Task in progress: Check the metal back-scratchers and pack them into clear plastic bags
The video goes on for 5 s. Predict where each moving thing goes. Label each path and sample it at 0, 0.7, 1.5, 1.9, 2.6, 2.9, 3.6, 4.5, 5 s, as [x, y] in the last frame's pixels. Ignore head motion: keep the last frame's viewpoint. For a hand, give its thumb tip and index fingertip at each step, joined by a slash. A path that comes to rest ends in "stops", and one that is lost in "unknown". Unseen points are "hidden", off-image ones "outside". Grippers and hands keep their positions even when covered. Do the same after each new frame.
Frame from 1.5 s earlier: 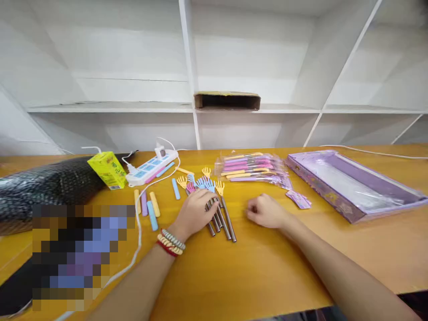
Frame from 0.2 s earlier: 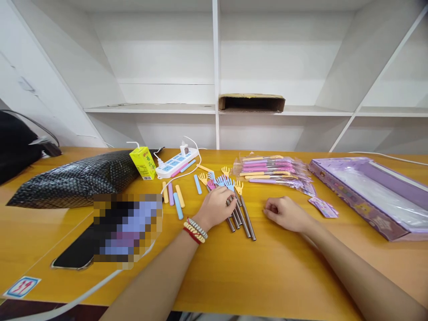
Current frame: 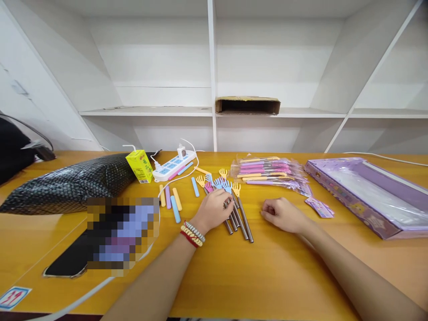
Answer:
metal back-scratcher with yellow claw: [243, 212] [243, 212] [250, 206] [253, 205] [245, 213] [243, 203] [260, 195] [282, 195] [294, 192]
yellow handle sleeve: [177, 199] [177, 199] [177, 199] [177, 199] [177, 199] [177, 199] [177, 199] [211, 194] [234, 191]
left hand: [232, 201]/[233, 203] [229, 202]/[229, 206] [214, 188]/[212, 190] [228, 191]/[223, 199] [254, 207]/[247, 224] [248, 203]/[244, 209] [246, 201]/[243, 205] [181, 190]/[174, 191] [235, 194]/[235, 187]
right hand: [265, 213]/[267, 216] [266, 213]/[267, 216] [253, 220]/[255, 222] [257, 212]/[263, 218] [271, 190]/[263, 200] [267, 193]/[270, 204] [274, 190]/[267, 191] [268, 194]/[263, 198] [275, 191]/[274, 192]

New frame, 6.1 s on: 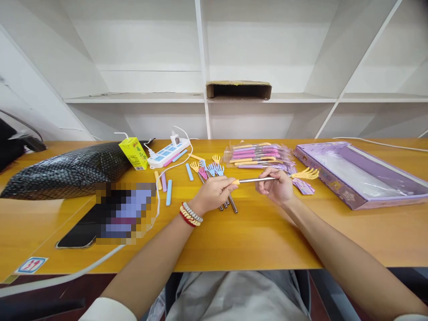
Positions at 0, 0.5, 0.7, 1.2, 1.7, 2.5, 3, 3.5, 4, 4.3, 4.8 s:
metal back-scratcher with yellow claw: [276, 178] [278, 182] [264, 176] [253, 188] [249, 188] [248, 192] [248, 192] [248, 192] [237, 188] [233, 188] [232, 191]
yellow handle sleeve: [231, 184] [243, 191] [232, 183] [222, 185] [217, 185] [229, 190] [231, 193] [232, 193] [213, 188] hidden hidden
left hand: [236, 186]/[239, 186] [247, 193]/[247, 198] [237, 185]/[238, 184] [226, 187]/[227, 184] [222, 189]/[219, 192] [231, 195]/[229, 196] [233, 195]/[222, 204] [232, 197]/[224, 196] [234, 191]/[235, 189] [235, 190]/[229, 192] [237, 193]/[229, 194]
right hand: [270, 173]/[263, 177] [258, 183]/[248, 183] [269, 168]/[259, 169] [257, 194]/[258, 199] [253, 190]/[253, 197] [251, 193]/[252, 200] [252, 196]/[248, 198] [251, 195]/[249, 196] [256, 192]/[250, 183] [254, 189]/[251, 183] [250, 191]/[245, 188]

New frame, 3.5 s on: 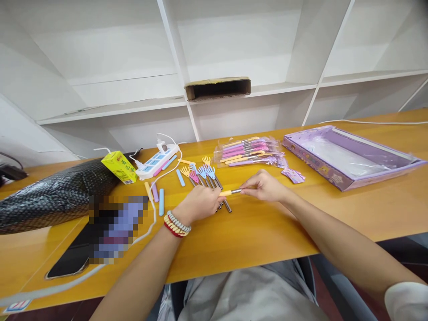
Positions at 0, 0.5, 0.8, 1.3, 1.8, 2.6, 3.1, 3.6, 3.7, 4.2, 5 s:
metal back-scratcher with yellow claw: [239, 191] [227, 188] [224, 189] [222, 192] [227, 183] [230, 172] [252, 157] [264, 151] [260, 151] [254, 155] [228, 172]
yellow handle sleeve: [221, 194] [202, 192] hidden hidden hidden hidden [178, 174] [175, 174] [174, 174] [171, 173] [192, 187]
left hand: [224, 198]/[216, 198] [225, 192]/[226, 189] [225, 191]/[221, 193] [228, 194]/[221, 195] [224, 187]/[216, 190] [215, 180]/[218, 177] [183, 174]/[187, 173] [184, 172]/[189, 170] [183, 172]/[187, 171] [177, 173]/[178, 172] [219, 178]/[217, 180]
right hand: [242, 193]/[240, 194] [245, 190]/[240, 182] [243, 187]/[240, 181] [239, 189]/[236, 187] [248, 179]/[246, 180] [254, 161]/[252, 166] [338, 131]/[330, 143] unknown

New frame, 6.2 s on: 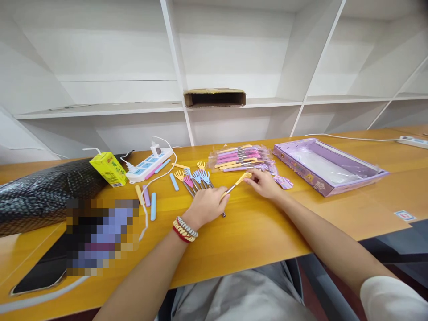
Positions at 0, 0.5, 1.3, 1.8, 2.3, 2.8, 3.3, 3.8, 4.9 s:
metal back-scratcher with yellow claw: [225, 193] [218, 189] [213, 185] [212, 186] [211, 180] [207, 180] [207, 179] [208, 181] [210, 182]
yellow handle sleeve: [203, 204] [213, 212] [205, 209] [204, 208] [206, 205] [201, 205] [202, 205] [202, 207] [216, 199]
clear plastic bag: hidden hidden hidden hidden [344, 125] [240, 151] [243, 148] [231, 153] [238, 153]
left hand: [227, 195]/[226, 195] [221, 189]/[217, 190] [216, 188]/[213, 186] [215, 188]/[212, 186] [213, 184]/[212, 184] [209, 182]/[208, 182] [210, 181]/[209, 181] [211, 183]/[209, 182] [215, 180]/[209, 182]
right hand: [246, 180]/[245, 176] [260, 172]/[261, 172] [314, 149]/[314, 148] [317, 174]/[331, 173] [336, 137]/[335, 141] [247, 167]/[250, 171] [245, 172]/[247, 168] [241, 177]/[240, 169] [236, 181]/[232, 176]

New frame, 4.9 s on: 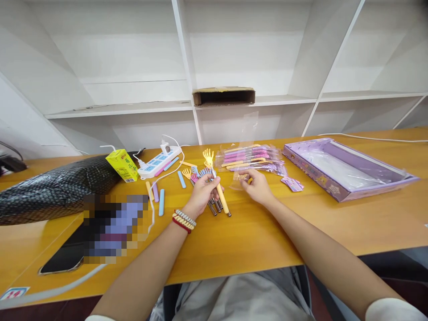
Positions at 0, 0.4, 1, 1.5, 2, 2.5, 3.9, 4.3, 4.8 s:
metal back-scratcher with yellow claw: [216, 180] [211, 178] [213, 179] [211, 185] [224, 194] [239, 197] [248, 189] stops
yellow handle sleeve: [222, 198] [221, 195] [226, 194] [212, 203] [219, 215] [238, 218] hidden hidden hidden
clear plastic bag: [246, 152] [244, 157] [243, 152] [247, 173] [248, 168] [242, 170] [218, 167] stops
left hand: [221, 179]/[216, 181] [218, 178]/[213, 179] [219, 179]/[214, 180] [216, 176]/[220, 177] [230, 188]/[233, 190] [241, 191]/[240, 189] [222, 178]/[225, 174] [223, 179]/[229, 175] [222, 179]/[224, 174]
right hand: [243, 180]/[239, 176] [243, 183]/[238, 176] [243, 184]/[237, 176] [242, 183]/[236, 176] [244, 178]/[238, 173] [239, 176]/[237, 179] [236, 185]/[244, 196] [236, 184]/[236, 183] [234, 186]/[238, 190]

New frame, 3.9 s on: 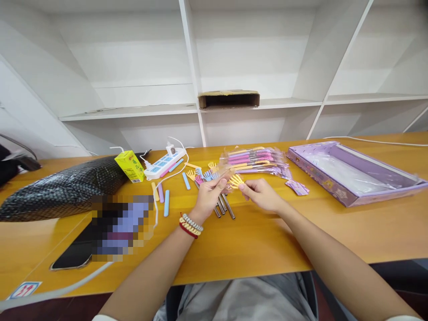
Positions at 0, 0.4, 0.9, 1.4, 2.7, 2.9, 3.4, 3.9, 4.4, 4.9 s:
metal back-scratcher with yellow claw: [253, 192] [254, 190] [251, 191] [254, 190] [251, 192] [249, 191] [223, 177] [221, 177] [213, 180] [214, 178]
yellow handle sleeve: hidden hidden hidden hidden hidden hidden [238, 183] [233, 184] [226, 190] [230, 184]
clear plastic bag: [223, 169] [223, 171] [223, 172] [221, 173] [226, 178] [226, 178] [203, 171] [210, 174] [201, 171] [211, 177]
left hand: [227, 180]/[229, 176] [228, 181]/[233, 178] [227, 181]/[229, 176] [219, 176]/[225, 176] [229, 184]/[233, 180] [234, 187]/[237, 183] [208, 170]/[206, 172] [227, 182]/[228, 181] [214, 173]/[215, 173] [212, 172]/[213, 173]
right hand: [240, 187]/[248, 199] [241, 186]/[241, 185] [239, 188]/[242, 193] [242, 185]/[248, 194] [239, 192]/[240, 186] [239, 192]/[240, 170] [243, 186]/[245, 187] [240, 183]/[241, 175] [238, 189]/[239, 185] [244, 193]/[242, 180]

